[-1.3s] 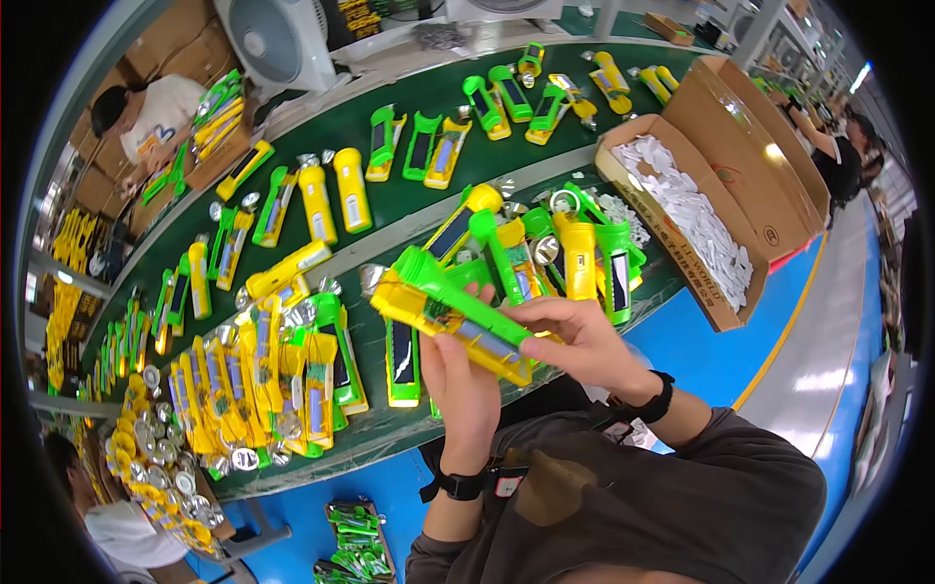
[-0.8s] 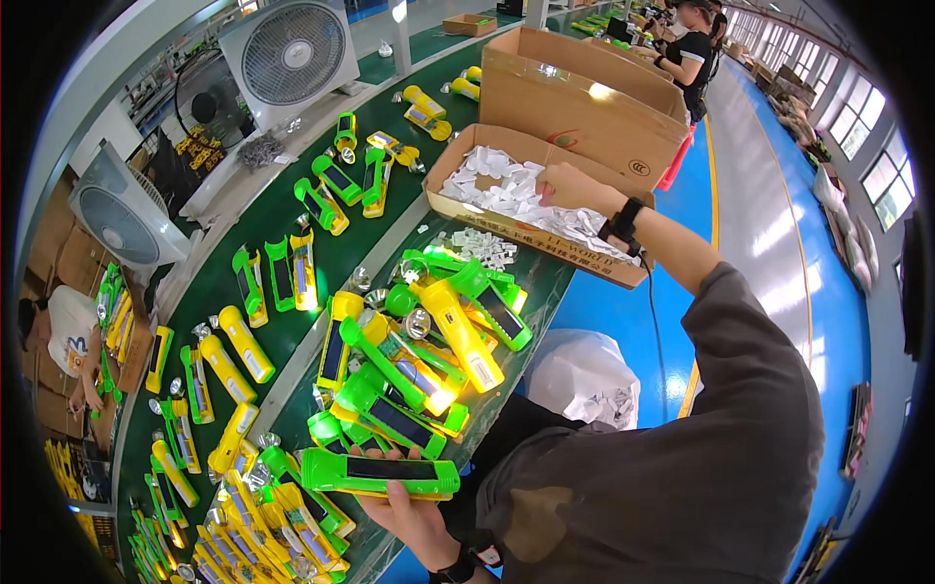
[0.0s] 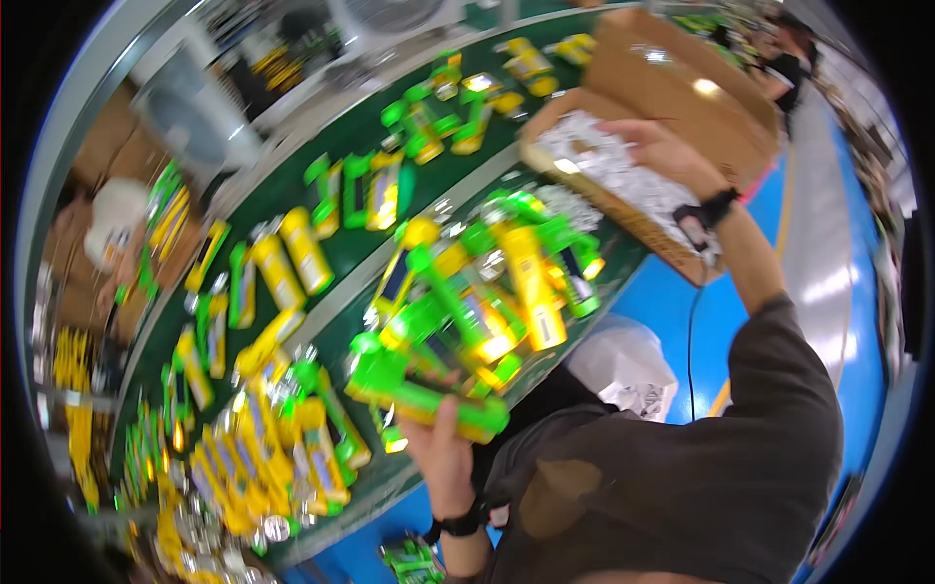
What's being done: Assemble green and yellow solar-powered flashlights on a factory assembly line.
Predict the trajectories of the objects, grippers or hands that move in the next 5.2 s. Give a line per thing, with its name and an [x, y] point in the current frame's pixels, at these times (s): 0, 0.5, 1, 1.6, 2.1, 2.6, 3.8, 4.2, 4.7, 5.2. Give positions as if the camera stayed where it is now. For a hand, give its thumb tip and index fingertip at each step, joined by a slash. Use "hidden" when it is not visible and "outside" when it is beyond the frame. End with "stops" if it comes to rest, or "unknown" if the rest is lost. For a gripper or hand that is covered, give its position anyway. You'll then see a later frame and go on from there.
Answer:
green and yellow solar flashlight: [427, 397] [385, 386] [380, 388] [389, 377] [377, 396] [391, 393] [459, 411] [481, 430] [473, 436] [448, 382]
flat white plastic piece: hidden [406, 383] [403, 395] [403, 399] [361, 408] [377, 411] [497, 426] hidden hidden hidden
left hand: [450, 398]/[414, 370] [454, 369]/[389, 371] [447, 365]/[383, 370] [420, 384]/[403, 359] [366, 406]/[378, 365] [379, 414]/[384, 368] [498, 428]/[491, 401] [510, 443]/[493, 408] [483, 461]/[467, 400] [494, 396]/[446, 376]
right hand: [625, 161]/[602, 130] [422, 372]/[429, 358] [414, 395]/[424, 382] [425, 400]/[421, 389] [438, 410]/[411, 371] [445, 411]/[426, 374] [475, 390]/[440, 362] [514, 344]/[490, 311] [581, 234]/[575, 223] [581, 223]/[576, 212]

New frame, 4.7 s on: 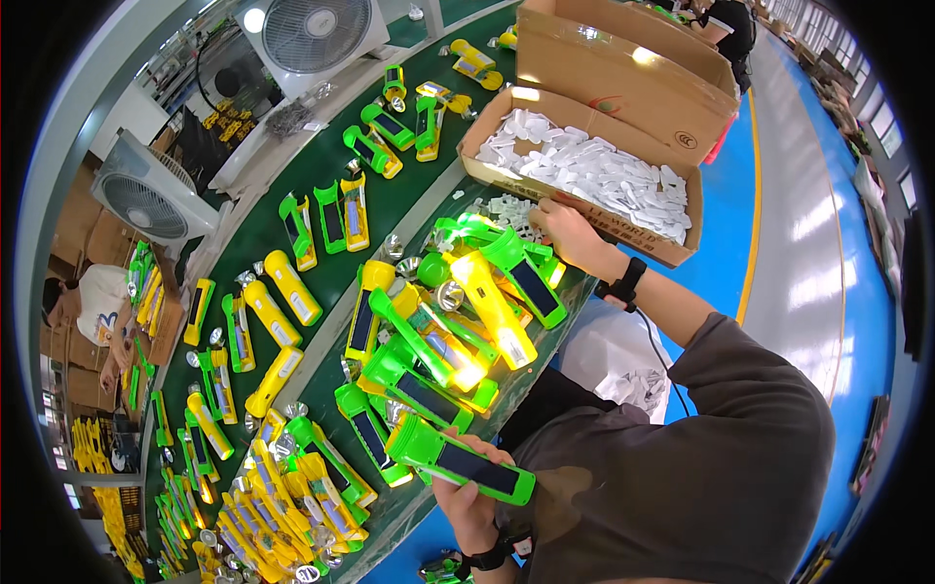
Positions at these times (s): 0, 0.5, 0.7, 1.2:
green and yellow solar flashlight: [460, 463] [431, 412] [424, 411] [411, 427]
small white switch button: hidden [532, 227] [472, 335] [423, 430]
left hand: [472, 486]/[451, 427] [476, 421]/[428, 406] [474, 419]/[410, 408] [463, 424]/[394, 432]
right hand: [548, 234]/[539, 224] [537, 231]/[530, 220] [478, 333]/[467, 322] [427, 433]/[416, 419]

